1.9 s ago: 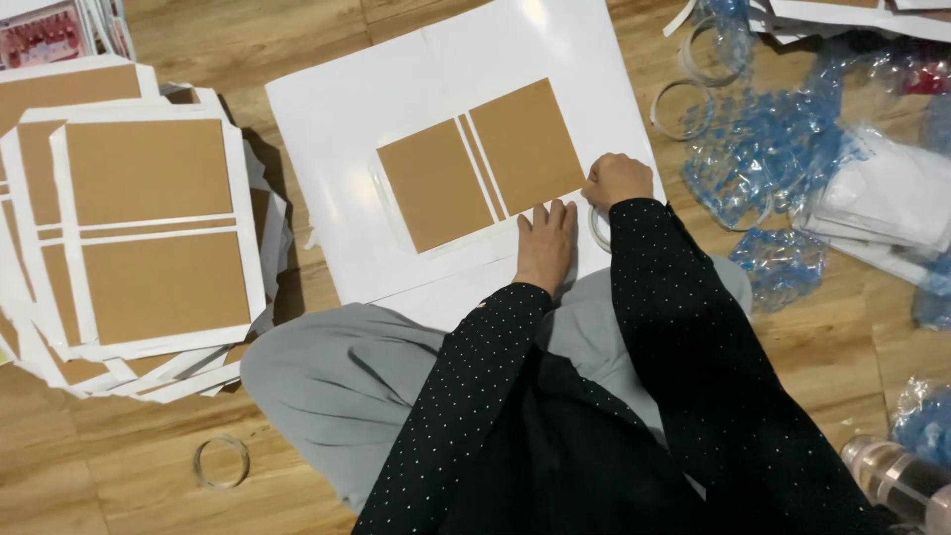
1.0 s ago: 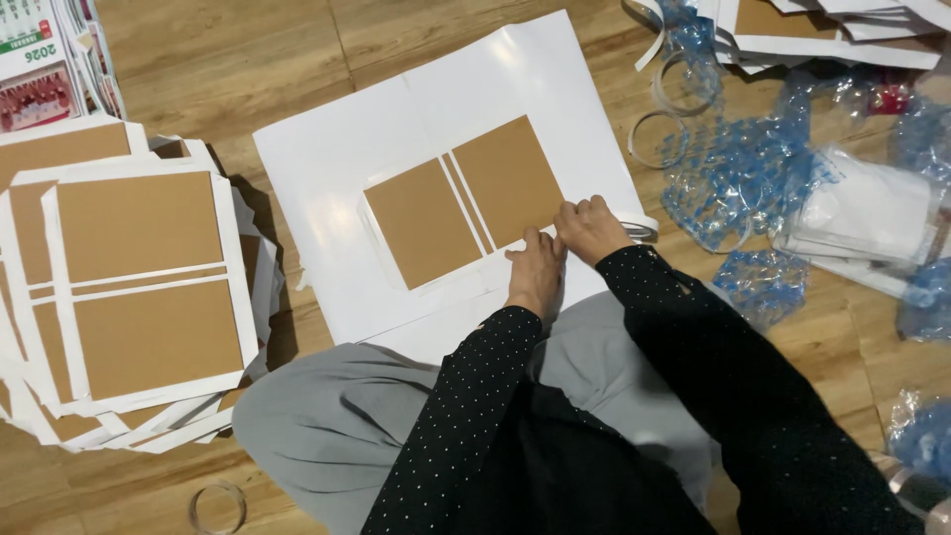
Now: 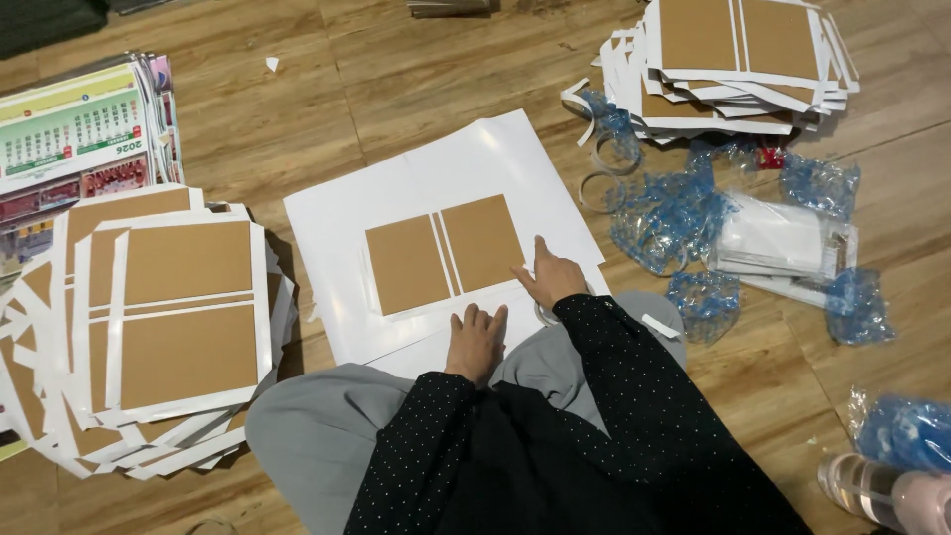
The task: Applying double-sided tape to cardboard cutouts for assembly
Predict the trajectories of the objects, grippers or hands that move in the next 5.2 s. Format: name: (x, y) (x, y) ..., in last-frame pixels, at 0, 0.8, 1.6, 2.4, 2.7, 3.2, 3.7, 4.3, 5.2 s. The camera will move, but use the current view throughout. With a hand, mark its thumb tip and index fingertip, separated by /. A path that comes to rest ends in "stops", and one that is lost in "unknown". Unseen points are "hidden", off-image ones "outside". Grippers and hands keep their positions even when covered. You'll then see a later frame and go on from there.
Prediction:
brown cardboard cutout with white flaps: (444, 254) (444, 254) (444, 254) (444, 254) (444, 256) (444, 254) (417, 258) (406, 229) (410, 225)
roll of white double-sided tape: (551, 308) hidden hidden hidden hidden hidden hidden (516, 334) (487, 329)
left hand: (504, 345)/(504, 309) (458, 316)/(443, 298) (229, 417)/(216, 360) (364, 301)/(368, 303) (384, 308)/(367, 319) (381, 301)/(374, 304) (422, 302)/(409, 301) (386, 278)/(366, 259) (425, 320)/(426, 324)
right hand: (516, 266)/(539, 241) (511, 311)/(513, 280) (515, 315)/(514, 286) (513, 310)/(510, 283) (507, 307)/(508, 284) (508, 309)/(506, 283) (465, 341)/(458, 313) (506, 299)/(499, 303) (459, 310)/(462, 308)

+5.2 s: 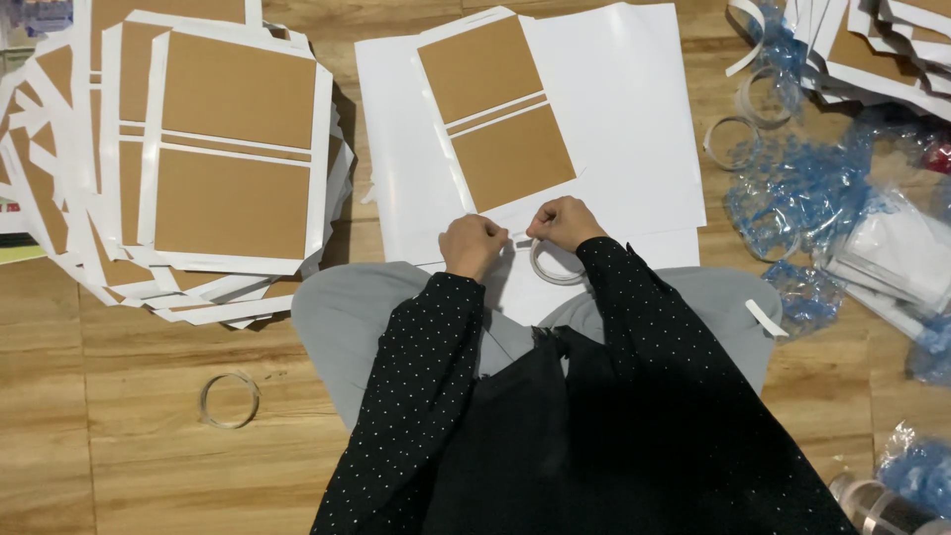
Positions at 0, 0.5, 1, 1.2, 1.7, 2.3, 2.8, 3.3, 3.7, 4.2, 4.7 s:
roll of white double-sided tape: (557, 259) (540, 238) (540, 237) (538, 238) (539, 237) (534, 229) (609, 210) (609, 213) stops
left hand: (497, 232)/(495, 236) (483, 213)/(483, 205) (484, 216)/(483, 207) (484, 217)/(483, 209) (485, 215)/(484, 206) (491, 216)/(480, 199) (492, 216)/(483, 205) (495, 215)/(485, 207) (493, 215)/(484, 206) (490, 206)/(483, 195) (549, 213)/(566, 182)
right hand: (532, 230)/(535, 228) (508, 208)/(514, 207) (507, 206)/(512, 207) (508, 206)/(513, 207) (510, 204)/(513, 208) (509, 210)/(511, 201) (572, 189)/(585, 182) (580, 188)/(586, 184) stops

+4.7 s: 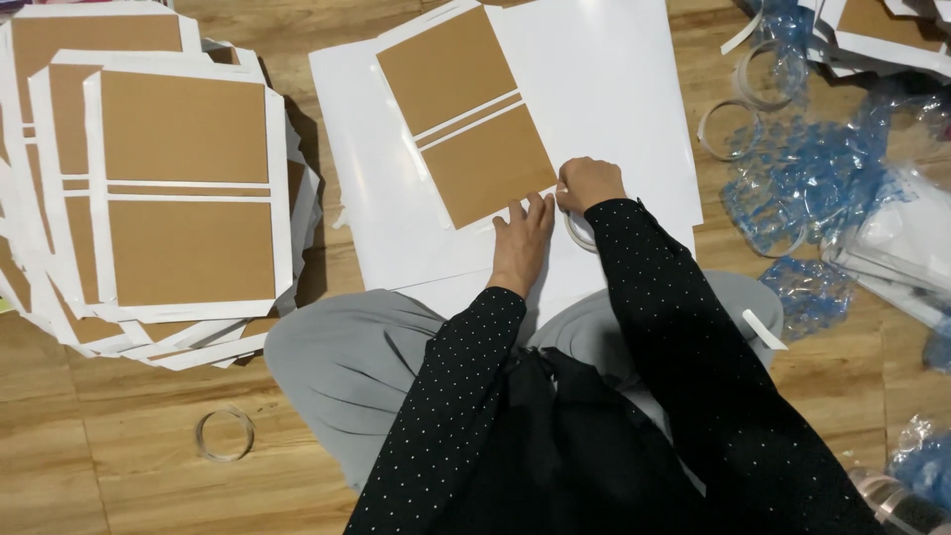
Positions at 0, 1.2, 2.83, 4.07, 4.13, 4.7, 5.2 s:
brown cardboard cutout with white flaps: (467, 120) (463, 133) (14, 529) (134, 232) (135, 229) (136, 231) (146, 233)
roll of white double-sided tape: (590, 226) (569, 274) (579, 303) (574, 293) (573, 294) (578, 290) (729, 200)
left hand: (531, 229)/(547, 197) (458, 227)/(422, 210) outside (256, 169)/(225, 128) (262, 170)/(229, 128) (301, 169)/(211, 116) (509, 251)/(495, 190)
right hand: (563, 191)/(567, 191) (515, 220)/(549, 182) (562, 260)/(584, 208) (551, 257)/(570, 215) (550, 255)/(570, 214) (554, 248)/(569, 207) (744, 133)/(742, 119)

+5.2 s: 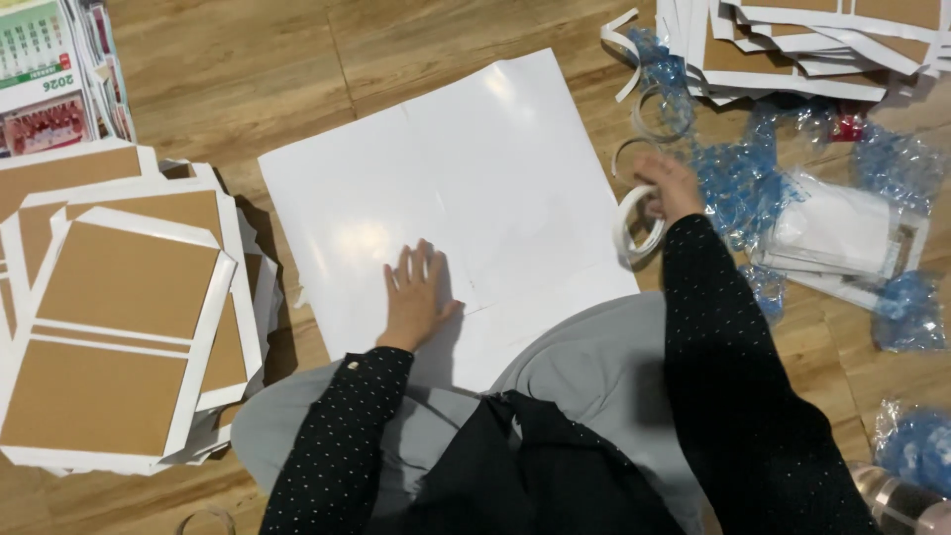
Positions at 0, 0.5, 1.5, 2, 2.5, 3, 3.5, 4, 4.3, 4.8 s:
roll of white double-sided tape: (640, 226) (740, 82) hidden hidden (735, 47) (723, 79) (618, 159) (460, 358) (588, 292) (579, 276)
stack of brown and white cardboard cutouts: (817, 33) (817, 33) hidden hidden outside outside (741, 34) (517, 211) (517, 209) (539, 179)
brown cardboard cutout with white flaps: outside outside hidden hidden hidden outside (730, 27) (464, 217) (465, 213) (484, 185)
left hand: (459, 302)/(437, 248) (508, 290)/(493, 246) (510, 283)/(496, 240) (512, 281)/(498, 238) (512, 282)/(498, 238) (510, 288)/(495, 241) (505, 291)/(487, 251) (372, 257)/(395, 258) (413, 256)/(401, 258) (431, 220)/(408, 238)
right hand: (636, 168)/(634, 156) (795, 34)/(770, 58) unknown

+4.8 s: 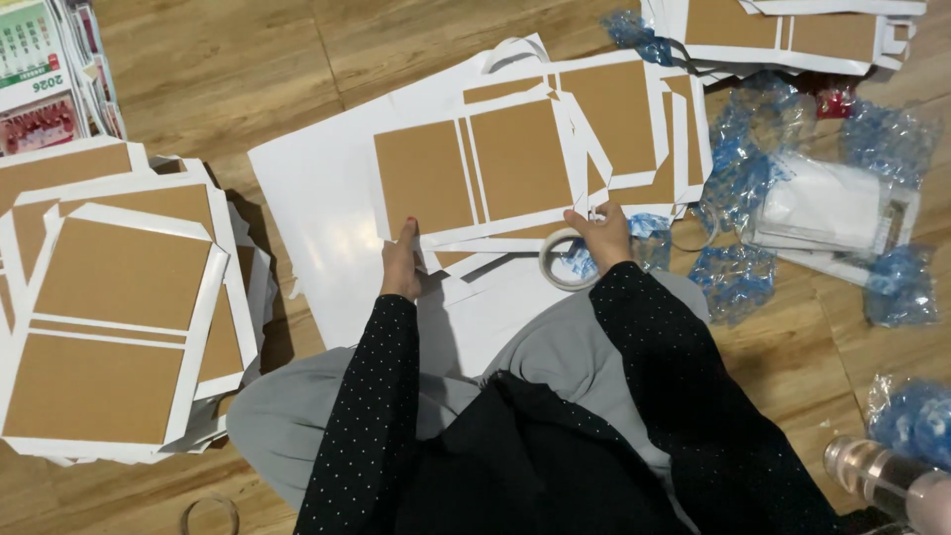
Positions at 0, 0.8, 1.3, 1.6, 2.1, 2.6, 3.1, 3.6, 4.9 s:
roll of white double-sided tape: (571, 260) (480, 293) (638, 199) (671, 242) (660, 253) (658, 244) (656, 231) (648, 238) (544, 260)
stack of brown and white cardboard cutouts: (523, 160) (453, 183) (524, 81) (581, 126) (575, 126) (574, 127) (574, 127) (573, 125) (372, 112)
brown cardboard cutout with white flaps: (471, 169) (369, 197) (526, 52) (574, 101) (568, 103) (570, 104) (570, 102) (570, 99) (353, 98)
blue printed plastic wrapper: (617, 250) (617, 250) (617, 250) (617, 250) (617, 250) (617, 250) (617, 250) (617, 250) (508, 284)
left hand: (419, 205)/(398, 225) (299, 241)/(280, 257) (377, 114)/(349, 109) (473, 182)/(441, 186) (496, 197)/(486, 204) (523, 173)/(483, 198) (521, 177)/(481, 196) (513, 153)/(475, 187) (387, 227)/(334, 230)
right hand: (567, 213)/(593, 210) (475, 247)/(489, 251) (653, 136)/(666, 120) (679, 198)/(701, 195) (675, 213)/(686, 222) (661, 194)/(679, 210) (668, 183)/(682, 200) (651, 195)/(662, 208) (496, 257)/(505, 223)

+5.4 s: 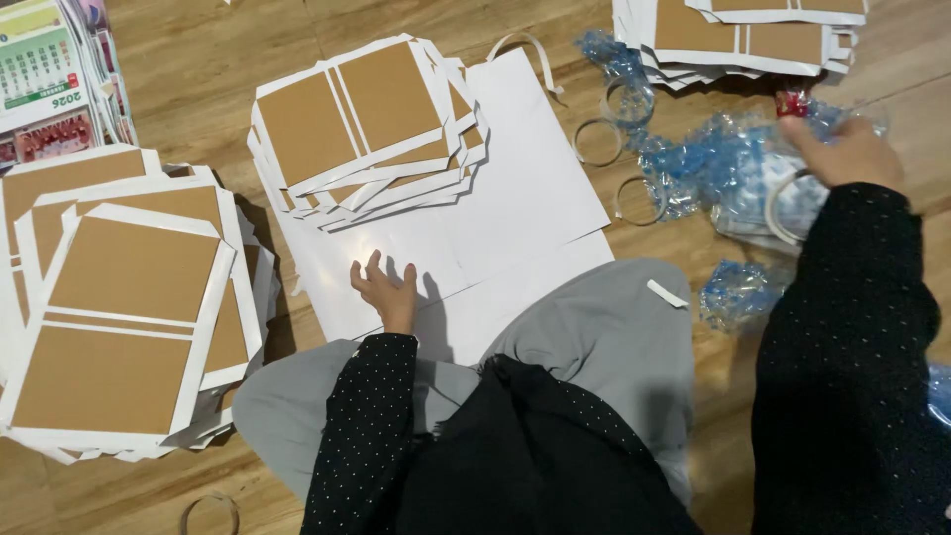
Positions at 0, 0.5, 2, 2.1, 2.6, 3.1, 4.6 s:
roll of white double-sided tape: (802, 208) (809, 280) (548, 305) (524, 293) (499, 307) (493, 297) (490, 291)
brown cardboard cutout with white flaps: (348, 111) (348, 111) (348, 111) (348, 111) (348, 111) (341, 72) (358, 113)
blue printed plastic wrapper: (765, 181) (790, 194) (749, 163) stops
left hand: (410, 268)/(379, 256) (496, 290)/(466, 259) (429, 247)/(414, 238) (401, 239)/(400, 238) (387, 207)/(391, 208) (381, 121)/(374, 123) (383, 142)/(386, 137)
right hand: (779, 120)/(833, 141) (896, 183)/(836, 203) (523, 246)/(497, 258) (509, 241)/(487, 252) (490, 252)/(478, 263) (478, 244)/(468, 256) (487, 244)/(478, 249)

